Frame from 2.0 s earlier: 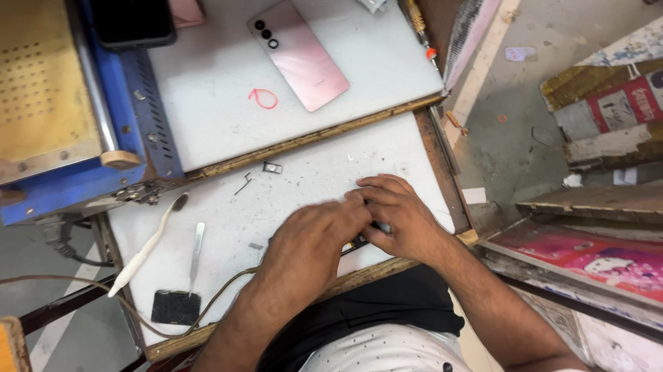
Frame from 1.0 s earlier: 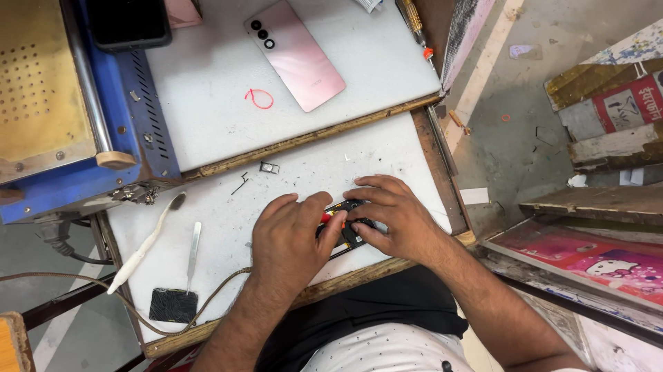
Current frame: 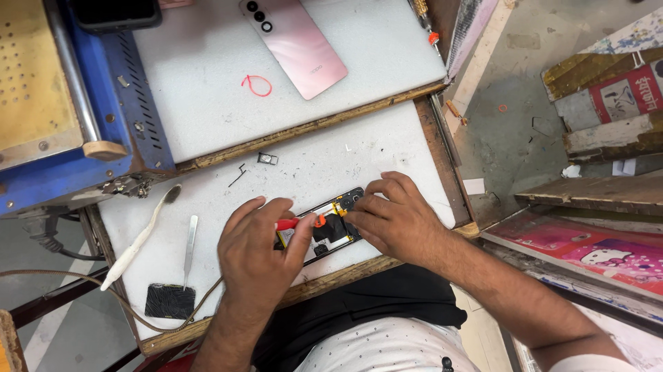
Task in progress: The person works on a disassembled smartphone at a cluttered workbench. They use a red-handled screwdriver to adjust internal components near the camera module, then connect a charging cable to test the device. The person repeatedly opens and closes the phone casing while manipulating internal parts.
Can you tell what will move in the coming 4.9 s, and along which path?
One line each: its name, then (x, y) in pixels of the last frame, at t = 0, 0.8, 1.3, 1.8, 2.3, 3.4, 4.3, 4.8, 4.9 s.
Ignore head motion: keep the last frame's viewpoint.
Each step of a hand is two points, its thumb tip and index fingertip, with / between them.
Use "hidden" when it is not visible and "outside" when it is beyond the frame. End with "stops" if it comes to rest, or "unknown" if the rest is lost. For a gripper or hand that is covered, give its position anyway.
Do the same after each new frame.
opened smartphone without back cover: (323, 228) (307, 232) (324, 227) (336, 224) (354, 222) (357, 219) (355, 216) (352, 221) (350, 221)
red-handled screwdriver: (296, 222) (233, 239) (301, 204) (323, 192) hidden hidden hidden hidden hidden
left hand: (314, 218)/(288, 201) (251, 231)/(217, 222) (317, 204)/(295, 182) (338, 193)/(321, 170) (342, 200)/(360, 177) (353, 183)/(349, 157) (350, 186)/(352, 170) (353, 197)/(361, 179) (352, 190)/(348, 173)
right hand: (360, 232)/(350, 216) (354, 222)/(350, 207) (339, 172)/(332, 163) (367, 193)/(360, 182) (371, 193)/(362, 181) (397, 248)/(384, 245) (353, 353)/(350, 345) (366, 207)/(365, 193) (367, 206)/(365, 192)

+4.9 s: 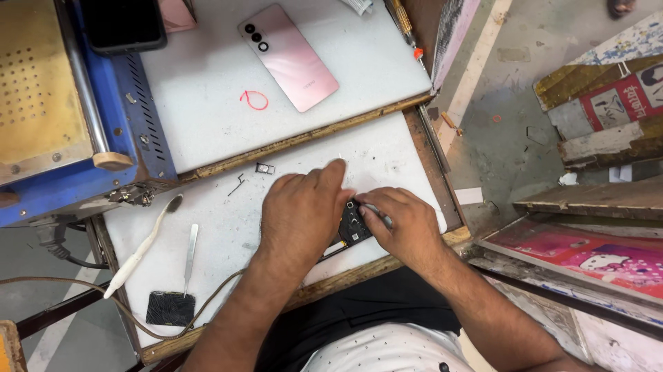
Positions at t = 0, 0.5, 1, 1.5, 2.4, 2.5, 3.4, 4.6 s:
opened smartphone without back cover: (347, 227) (322, 239) (311, 238) (311, 238) (313, 236) (313, 235) (305, 215) (332, 211)
red-handled screwdriver: hidden (284, 198) (199, 258) (199, 240) stops
brown charging cable: (191, 324) (191, 324) (191, 324) (160, 339) (167, 336) (185, 323) stops
left hand: (348, 197)/(343, 181) (297, 196)/(274, 178) (195, 236)/(168, 211) (272, 276)/(260, 252) (264, 271)/(253, 247) (291, 277)/(277, 239) (264, 236)/(313, 220) (340, 258)/(290, 204)
right hand: (363, 213)/(361, 200) (351, 211)/(350, 201) (362, 213)/(354, 198) (372, 206)/(363, 195) (358, 194)/(336, 182) (359, 216)/(338, 192) (347, 233)/(334, 204) (363, 220)/(336, 226)

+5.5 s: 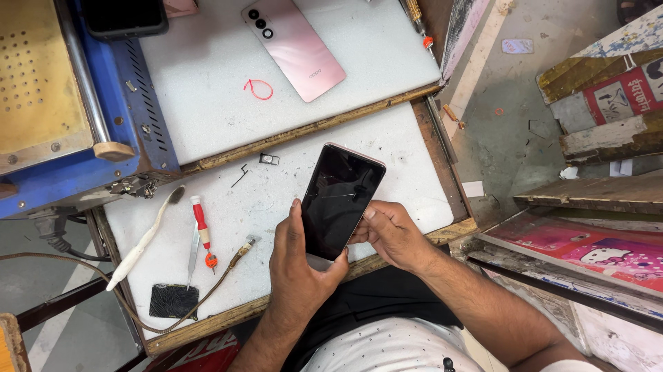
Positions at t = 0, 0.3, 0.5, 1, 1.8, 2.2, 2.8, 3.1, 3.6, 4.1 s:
opened smartphone without back cover: (340, 204) (336, 202) (332, 201) (338, 202) (338, 201) (339, 201) (340, 201) (340, 198) (323, 223) (330, 231)
left hand: (344, 249)/(297, 199) (341, 248)/(292, 199) (340, 246)/(291, 198) (344, 254)/(296, 196) (345, 251)/(298, 195) (344, 250)/(297, 194) (344, 250)/(298, 195) (346, 247)/(296, 195) (333, 264)/(329, 196) (316, 274)/(349, 217)
right hand: (371, 210)/(342, 216) (366, 206)/(341, 200) (370, 205)/(351, 181) (370, 211)/(355, 192) (368, 212)/(355, 190) (367, 212)/(355, 190) (368, 210)/(357, 189) (375, 205)/(361, 186) (357, 248)/(348, 224) (345, 257)/(342, 218)

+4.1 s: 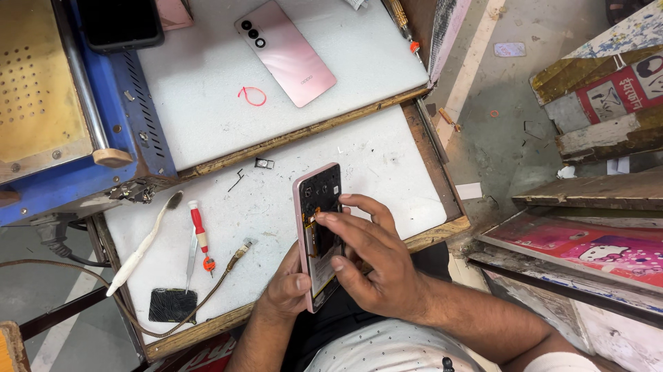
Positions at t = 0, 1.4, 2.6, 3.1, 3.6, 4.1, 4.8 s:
opened smartphone without back cover: (319, 236) (332, 206) (336, 209) (339, 208) (334, 205) stops
left hand: (306, 278)/(340, 222) (358, 248)/(302, 185) (361, 249)/(305, 186) (361, 248)/(306, 186) (366, 245)/(302, 187) (331, 251)/(299, 189) (331, 252)/(300, 188)
right hand: (334, 260)/(328, 221) (359, 221)/(349, 203) (364, 222)/(355, 206) (365, 221)/(355, 208) (364, 213)/(352, 198) (364, 199)/(351, 183) (367, 196)/(352, 180)

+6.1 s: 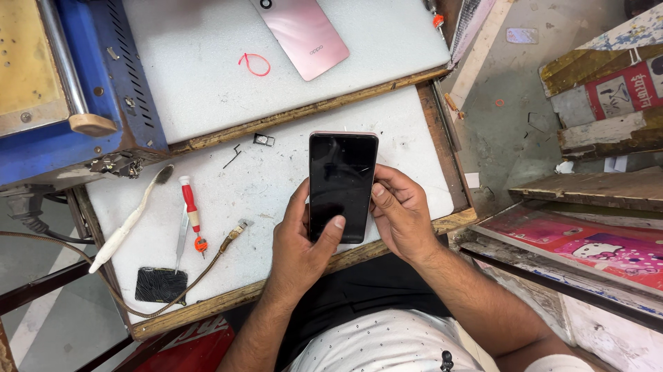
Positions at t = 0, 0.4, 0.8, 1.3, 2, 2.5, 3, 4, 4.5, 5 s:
left hand: (340, 218)/(314, 176) (354, 225)/(313, 175) (333, 204)/(333, 193) (350, 202)/(335, 194) (348, 210)/(328, 193) (345, 231)/(325, 182) (352, 230)/(322, 182) (341, 231)/(323, 184) (339, 234)/(323, 183) (346, 233)/(323, 179)
right hand: (377, 187)/(363, 168) (377, 188)/(362, 170) (379, 190)/(364, 171) (379, 201)/(365, 176) (377, 190)/(364, 171) stops

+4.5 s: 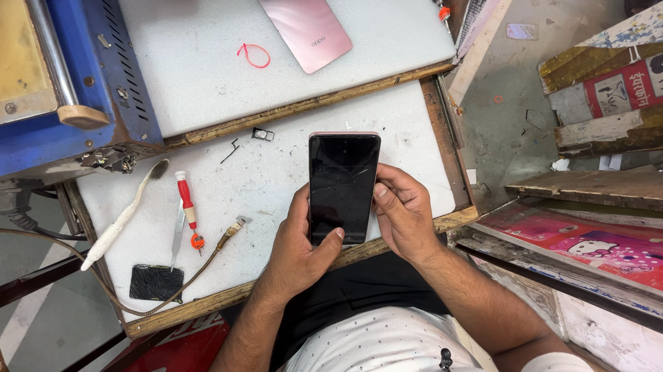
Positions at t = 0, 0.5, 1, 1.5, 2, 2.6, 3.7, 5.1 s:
opened smartphone without back cover: (342, 188) (341, 188) (340, 187) (244, 230) (247, 242) (344, 193) (344, 200) (344, 202)
left hand: (338, 232)/(322, 179) (346, 231)/(323, 175) (333, 214)/(324, 177) (261, 245)/(231, 221) (272, 263)/(238, 221) (336, 248)/(311, 181) (343, 232)/(343, 214) (354, 214)/(342, 201)
right hand: (379, 188)/(365, 169) (379, 188)/(364, 168) (379, 188)/(364, 168) (290, 232)/(275, 219) (280, 229)/(271, 217) (381, 192)/(365, 172) (383, 202)/(368, 181) (383, 212)/(369, 190)

